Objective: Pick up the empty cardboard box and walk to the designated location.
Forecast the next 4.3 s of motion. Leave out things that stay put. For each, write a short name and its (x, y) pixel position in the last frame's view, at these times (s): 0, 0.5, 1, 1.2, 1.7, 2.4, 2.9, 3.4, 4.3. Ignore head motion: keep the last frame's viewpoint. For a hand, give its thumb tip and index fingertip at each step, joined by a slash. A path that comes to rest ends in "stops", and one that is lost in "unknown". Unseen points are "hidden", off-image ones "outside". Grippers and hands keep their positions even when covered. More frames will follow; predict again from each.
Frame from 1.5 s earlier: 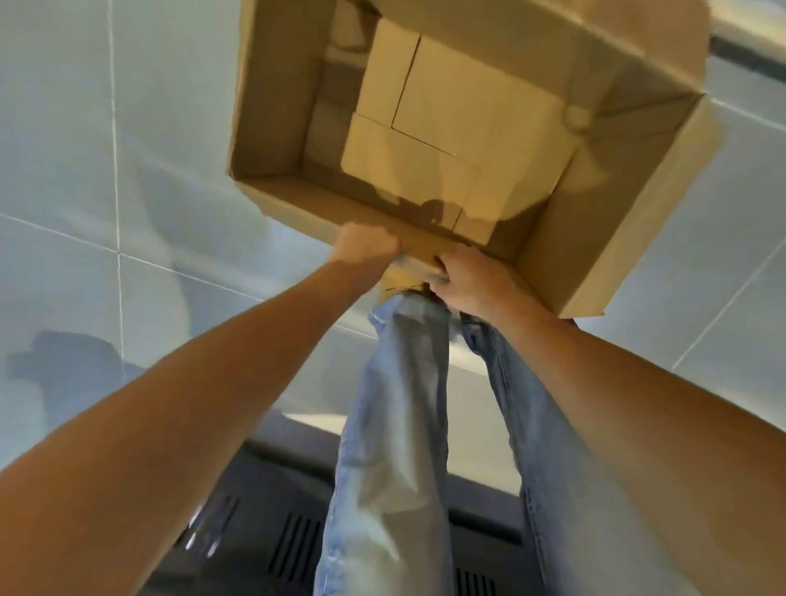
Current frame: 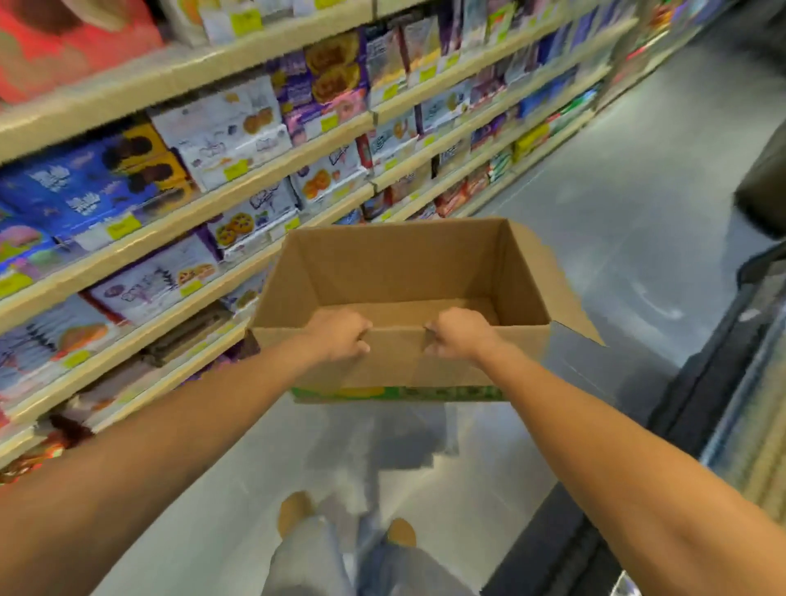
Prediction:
empty cardboard box: (405, 307) (571, 193) (698, 143) (729, 138) (785, 91) outside outside outside outside
left hand: (372, 342)/(363, 335) (536, 214)/(523, 209) (676, 150)/(664, 148) (715, 138)/(705, 137) outside/(783, 94) outside outside outside outside
right hand: (426, 343)/(428, 334) (586, 231)/(589, 222) (718, 169)/(722, 170) (750, 160)/(750, 158) outside outside outside outside outside

